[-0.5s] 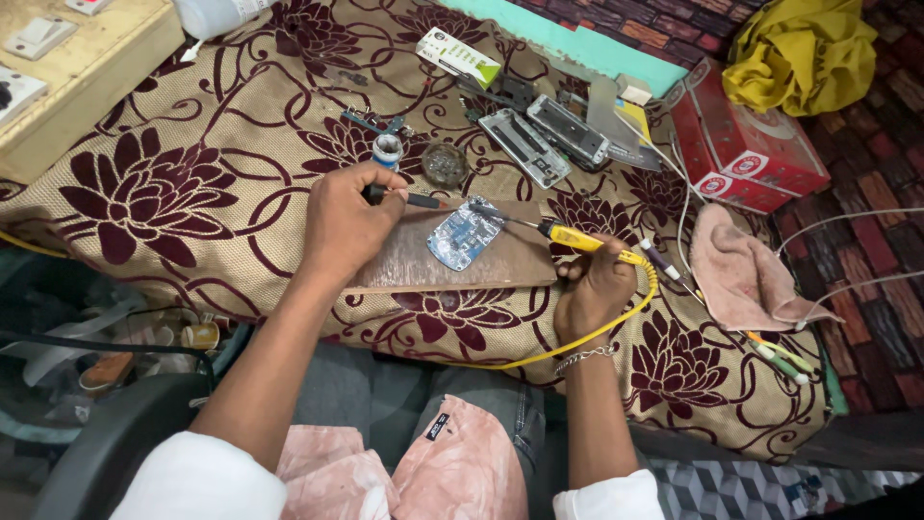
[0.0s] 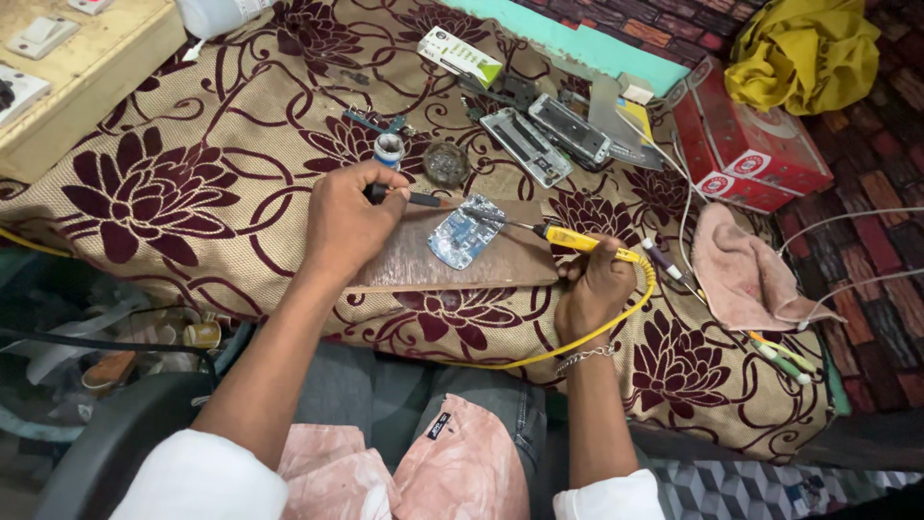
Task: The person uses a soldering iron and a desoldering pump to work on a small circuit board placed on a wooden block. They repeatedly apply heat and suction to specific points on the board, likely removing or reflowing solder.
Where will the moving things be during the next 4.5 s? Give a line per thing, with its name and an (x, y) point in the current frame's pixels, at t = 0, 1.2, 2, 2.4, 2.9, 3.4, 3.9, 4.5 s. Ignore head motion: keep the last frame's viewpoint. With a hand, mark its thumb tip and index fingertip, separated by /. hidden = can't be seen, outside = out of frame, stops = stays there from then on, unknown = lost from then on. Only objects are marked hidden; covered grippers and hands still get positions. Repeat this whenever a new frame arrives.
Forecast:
left hand: (406, 191)/(404, 182) (405, 191)/(403, 183) (398, 174)/(400, 187) (415, 194)/(414, 183) (407, 188)/(405, 165) (400, 171)/(395, 163) (390, 164)/(393, 167) (396, 166)/(395, 160)

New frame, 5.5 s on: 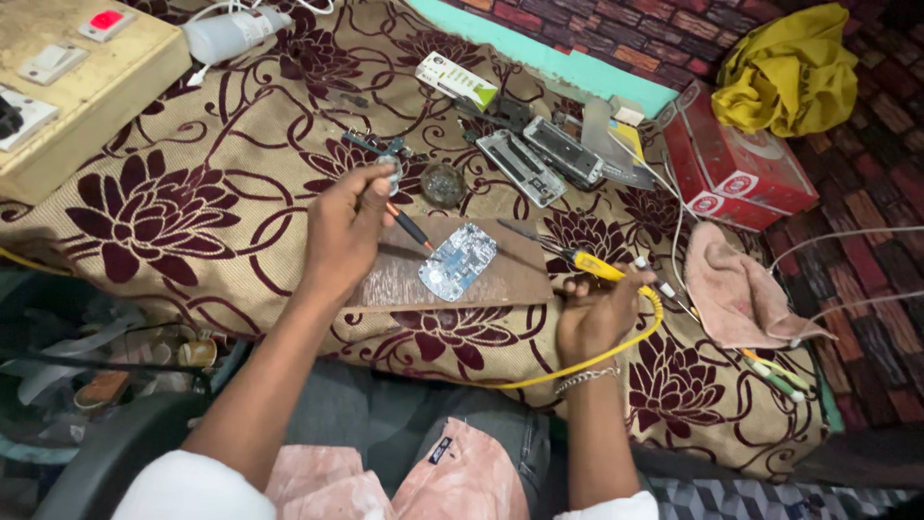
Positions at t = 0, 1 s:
yellow soldering iron: (592, 264) (557, 188)
black pen-shaped tool with orange band: (401, 220) (391, 165)
left hand: (390, 182)/(395, 166) (382, 171)/(408, 146)
right hand: (654, 276)/(614, 271) (612, 166)/(572, 172)

